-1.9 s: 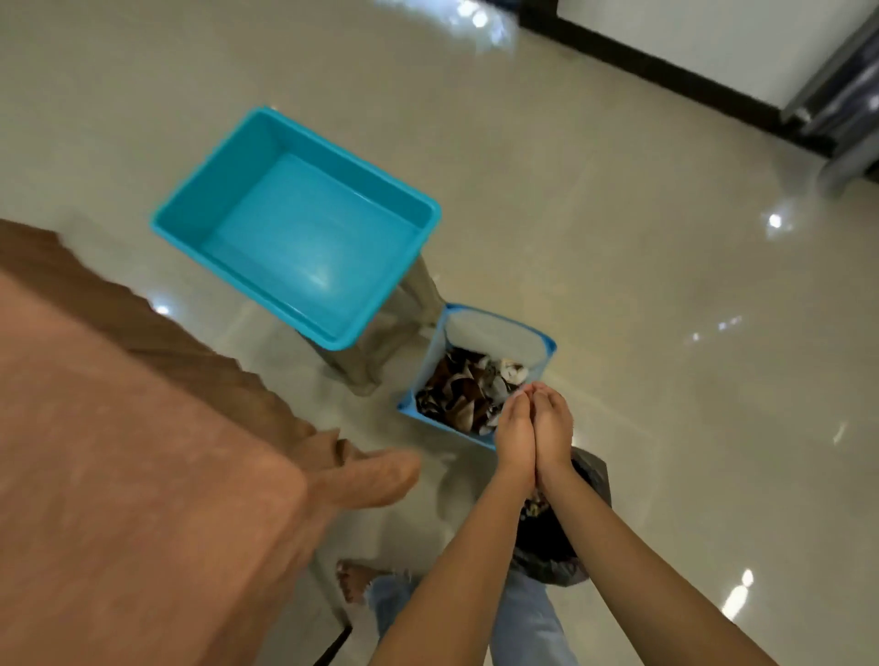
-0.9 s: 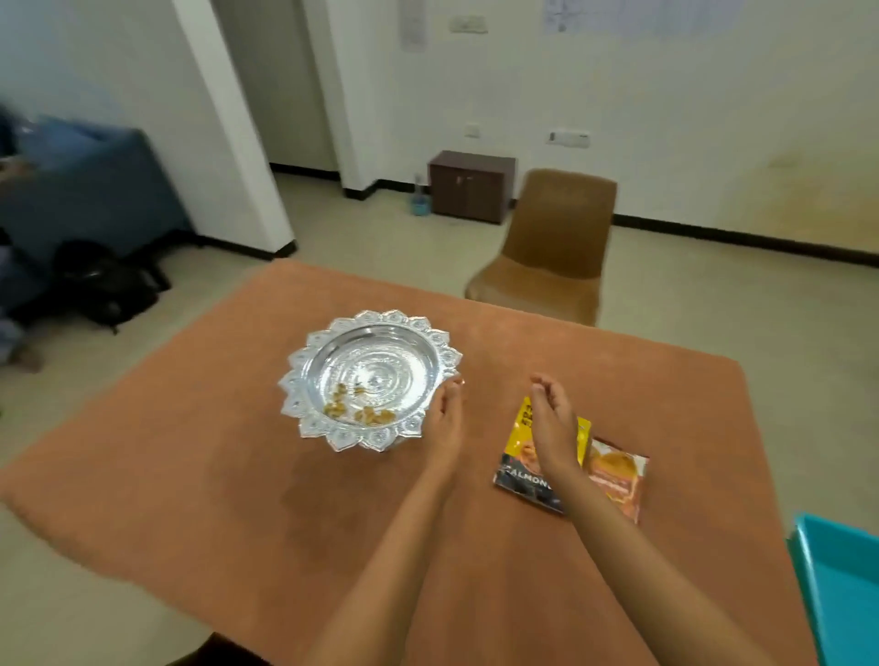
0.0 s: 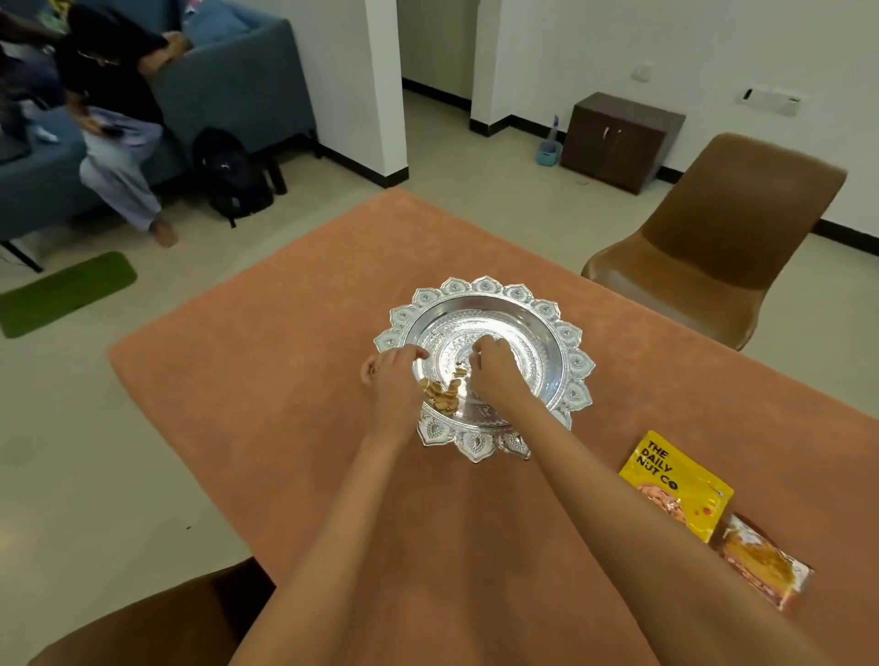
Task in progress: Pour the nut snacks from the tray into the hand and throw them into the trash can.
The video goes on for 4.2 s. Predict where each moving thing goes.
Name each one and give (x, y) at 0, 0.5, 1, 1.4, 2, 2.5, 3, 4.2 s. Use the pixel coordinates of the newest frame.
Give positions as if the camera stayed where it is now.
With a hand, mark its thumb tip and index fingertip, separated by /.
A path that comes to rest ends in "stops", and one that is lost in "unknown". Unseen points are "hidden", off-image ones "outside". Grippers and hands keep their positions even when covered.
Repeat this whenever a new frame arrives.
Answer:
handful of nut snacks: (445, 393) (461, 403) (480, 415) (553, 381) (554, 384) (500, 376) (455, 369) (415, 348)
left hand: (407, 379)/(423, 355) (399, 375)/(413, 352) (405, 372)/(420, 354) (483, 411)/(492, 412) (499, 379)/(506, 382) (472, 352)/(483, 349) (472, 339)/(477, 347) (408, 324)/(421, 321)
right hand: (472, 355)/(471, 354) (423, 390)/(431, 403) (480, 341)/(489, 365) (552, 349)/(574, 362) (555, 346)/(572, 364) (463, 304)/(459, 329) (460, 315)/(453, 314) (484, 344)/(468, 346)

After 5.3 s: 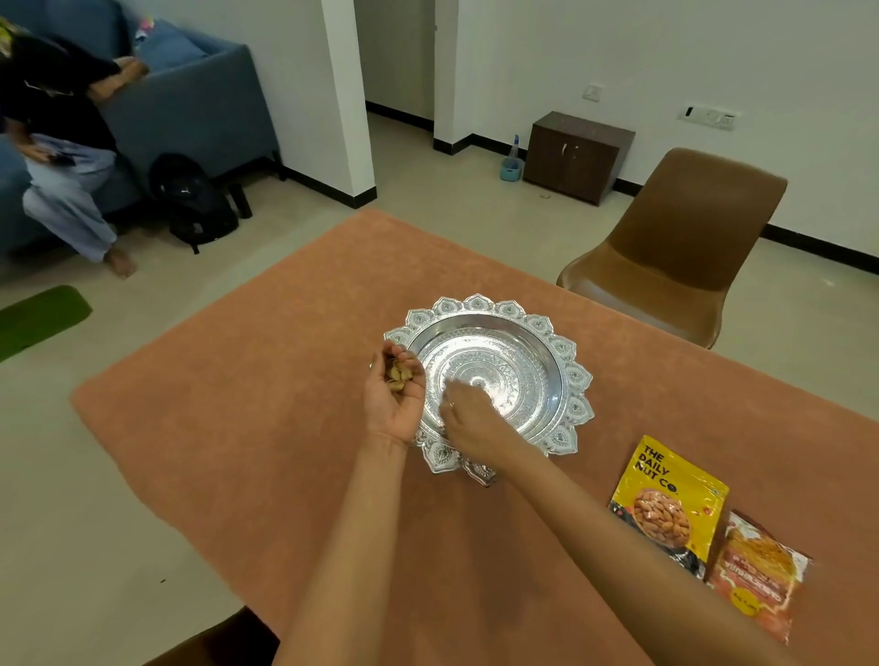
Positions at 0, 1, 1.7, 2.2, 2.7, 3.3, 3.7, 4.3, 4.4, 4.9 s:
left hand: (386, 348)/(399, 343) (398, 341)/(412, 340) (465, 375)/(464, 402) (449, 377)/(457, 398) (451, 382)/(456, 400) (525, 456)/(480, 447) (512, 415)/(490, 433) (733, 499)/(741, 514) (823, 574)/(833, 597) outside
right hand: (439, 404)/(446, 405) (454, 405)/(477, 432) (519, 369)/(523, 386) (463, 437)/(501, 437) (492, 434)/(510, 435) (537, 369)/(562, 383) (540, 377)/(564, 392) (784, 515)/(791, 551) outside unknown

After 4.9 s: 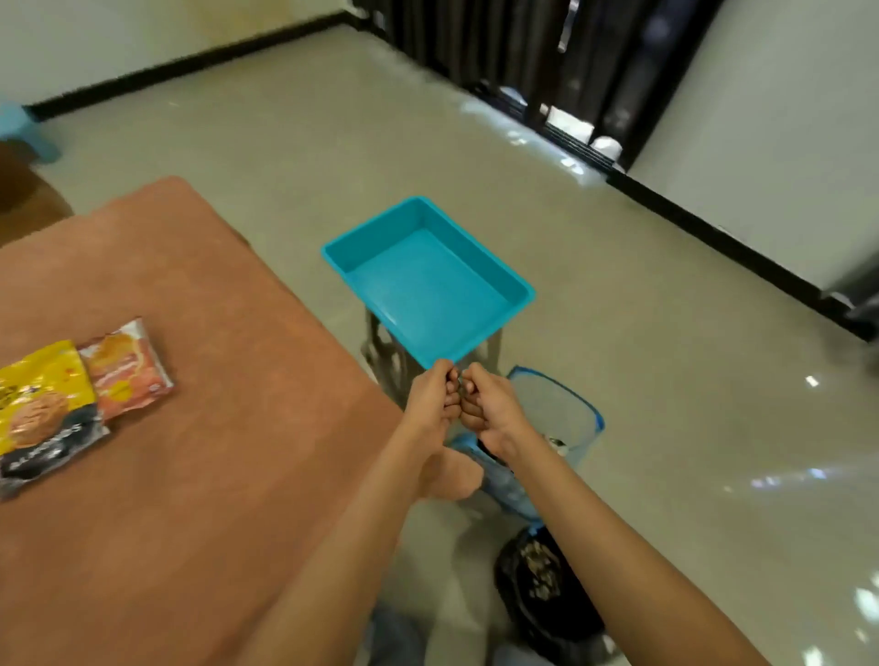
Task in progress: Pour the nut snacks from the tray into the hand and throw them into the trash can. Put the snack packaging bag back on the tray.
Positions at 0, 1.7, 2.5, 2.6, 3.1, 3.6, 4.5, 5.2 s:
handful of nut snacks: (460, 387) (572, 538) (575, 554) (575, 554) hidden hidden hidden hidden
yellow and black almond bag: (41, 415) (41, 415) (41, 415) (41, 415) (41, 415) (45, 412) outside outside
orange snack packet: (125, 369) (125, 369) (125, 369) (125, 369) (125, 369) (133, 371) (84, 352) outside
left hand: (465, 376)/(466, 386) (595, 530)/(588, 540) (550, 416)/(572, 424) (524, 390)/(550, 395) (186, 333)/(224, 335) outside outside outside
right hand: (476, 380)/(482, 397) (602, 562)/(594, 561) (598, 441)/(582, 437) (581, 409)/(563, 405) (306, 281)/(291, 303) (92, 350)/(104, 365) (32, 362)/(26, 347) outside

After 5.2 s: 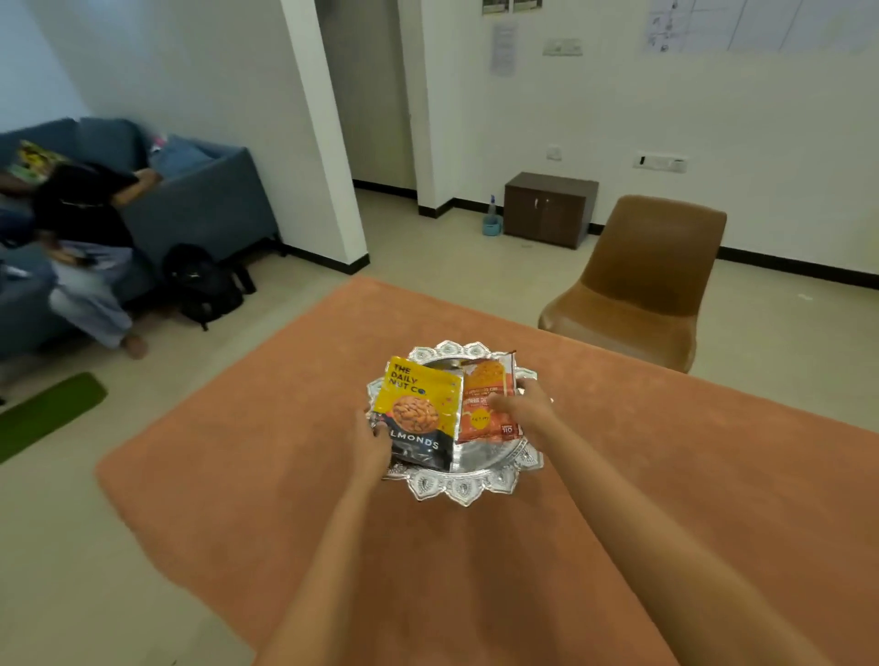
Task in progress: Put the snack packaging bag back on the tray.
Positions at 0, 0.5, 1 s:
orange snack packet: (488, 398) (464, 416) (467, 416)
left hand: (381, 426)/(376, 413) (448, 412)/(444, 385) (448, 409)/(437, 382)
right hand: (482, 407)/(494, 394) (457, 412)/(470, 373) (462, 415)/(474, 378)

